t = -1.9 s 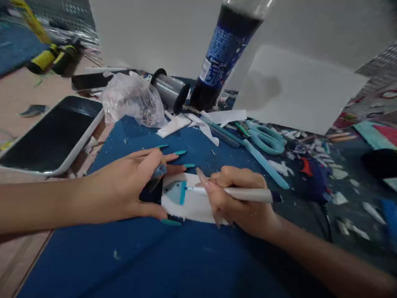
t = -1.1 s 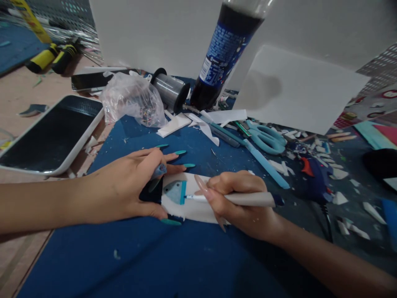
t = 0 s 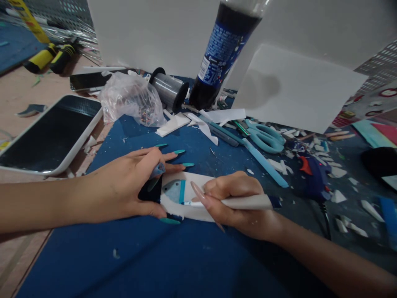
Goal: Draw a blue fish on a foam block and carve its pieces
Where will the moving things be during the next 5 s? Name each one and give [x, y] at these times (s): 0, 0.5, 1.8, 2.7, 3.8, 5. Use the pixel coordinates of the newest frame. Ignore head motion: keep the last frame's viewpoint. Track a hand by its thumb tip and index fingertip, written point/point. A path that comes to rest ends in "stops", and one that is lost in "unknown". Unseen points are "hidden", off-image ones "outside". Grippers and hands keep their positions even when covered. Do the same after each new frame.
white marker with blue tip: [233, 203] [240, 179] [233, 183] [235, 188] [237, 200] [235, 187]
right hand: [197, 195]/[240, 209] [201, 167]/[222, 182] [200, 171]/[222, 194] [199, 177]/[232, 193] [198, 193]/[240, 202] [200, 173]/[225, 197]

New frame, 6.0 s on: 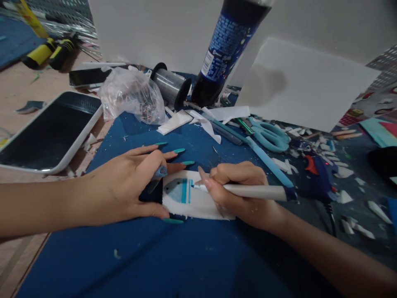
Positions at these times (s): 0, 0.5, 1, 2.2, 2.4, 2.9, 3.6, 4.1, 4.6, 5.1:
white marker with blue tip: [243, 190] [245, 197] [244, 199] [242, 187] [247, 185] [242, 185] [242, 186] [243, 186] [245, 192] [245, 196]
right hand: [204, 177]/[243, 192] [203, 188]/[243, 197] [203, 193]/[247, 197] [204, 173]/[236, 198] [207, 171]/[236, 196] [203, 173]/[236, 194] [206, 172]/[239, 192] [207, 172]/[238, 194] [205, 181]/[243, 195] [205, 188]/[247, 195]

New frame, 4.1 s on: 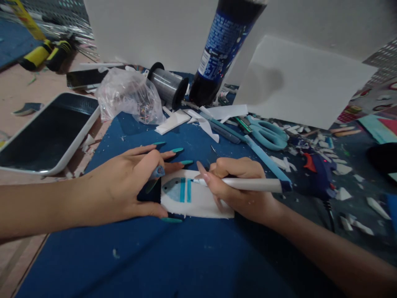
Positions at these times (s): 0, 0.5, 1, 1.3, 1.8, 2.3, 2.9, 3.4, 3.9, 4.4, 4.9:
white marker with blue tip: [241, 184] [242, 190] [243, 194] [243, 195] [242, 196] [245, 181] [243, 182] [242, 192] [253, 182] [245, 180] [242, 179]
left hand: [171, 216]/[164, 177] [171, 218]/[158, 179] [173, 219]/[157, 181] [172, 217]/[159, 180] [173, 221]/[159, 180] [172, 219]/[161, 178] [174, 219]/[163, 178] [173, 218]/[157, 179] [170, 218]/[161, 180] [167, 211]/[151, 173] [167, 210]/[155, 175]
right hand: [204, 171]/[235, 192] [203, 179]/[240, 192] [202, 187]/[245, 193] [203, 190]/[247, 194] [202, 192]/[247, 195] [206, 170]/[235, 192] [207, 170]/[239, 191] [201, 185]/[241, 192] [208, 170]/[235, 196] [205, 168]/[228, 194] [205, 169]/[230, 193]

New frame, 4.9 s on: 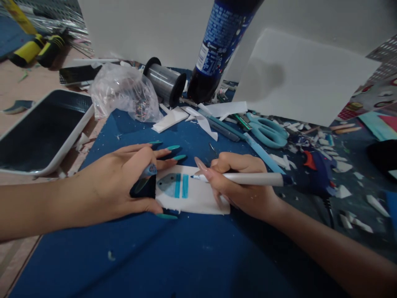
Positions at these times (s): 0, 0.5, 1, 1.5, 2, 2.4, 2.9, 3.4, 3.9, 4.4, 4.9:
white marker with blue tip: [241, 178] [242, 182] [242, 187] [244, 192] [240, 174] [238, 174] [238, 178] [239, 182] [240, 185] [240, 173] [238, 173]
left hand: [164, 211]/[152, 174] [165, 211]/[153, 175] [165, 211]/[153, 175] [168, 214]/[154, 175] [161, 204]/[149, 171] [162, 203]/[149, 172] [162, 204]/[148, 173] [166, 203]/[150, 175] [169, 202]/[150, 177] [160, 200]/[151, 171] [157, 202]/[147, 174]
right hand: [203, 168]/[229, 192] [203, 172]/[235, 193] [202, 181]/[238, 194] [200, 188]/[244, 199] [199, 163]/[222, 186] [194, 164]/[219, 183] [200, 170]/[226, 186] [202, 178]/[229, 198] [201, 181]/[232, 198] [201, 163]/[226, 185] [200, 164]/[228, 180]

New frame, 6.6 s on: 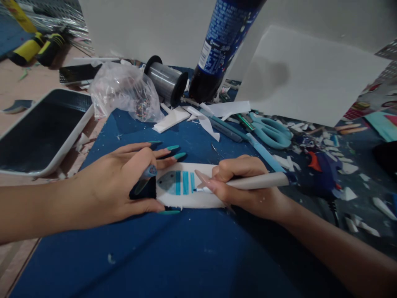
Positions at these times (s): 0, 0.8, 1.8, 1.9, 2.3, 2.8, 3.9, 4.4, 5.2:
white marker with blue tip: [244, 184] [243, 186] [242, 174] [242, 175] [242, 174] [250, 170] [244, 187] [245, 188] [254, 186]
left hand: [167, 205]/[151, 177] [168, 202]/[150, 177] [159, 201]/[150, 172] [161, 202]/[149, 173] [158, 201]/[153, 170] [160, 208]/[166, 165] [163, 201]/[169, 173] [163, 201]/[169, 170] [165, 201]/[171, 167]
right hand: [205, 179]/[238, 195] [201, 183]/[232, 200] [203, 165]/[228, 188] [203, 165]/[229, 186] [200, 166]/[227, 181] [205, 160]/[234, 171] [201, 178]/[231, 201] [204, 177]/[239, 202] [207, 170]/[234, 199]

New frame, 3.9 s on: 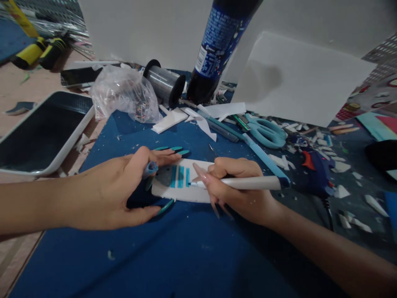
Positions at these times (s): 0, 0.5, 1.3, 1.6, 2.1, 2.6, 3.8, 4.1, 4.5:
white marker with blue tip: [239, 184] [239, 185] [248, 183] [247, 173] [241, 171] [240, 171] [240, 176] stops
right hand: [198, 176]/[227, 197] [201, 175]/[234, 198] [204, 168]/[229, 195] [204, 161]/[230, 186] [201, 162]/[227, 182] [200, 162]/[226, 181] [202, 169]/[231, 188] [203, 171]/[232, 194] [202, 172]/[231, 194]

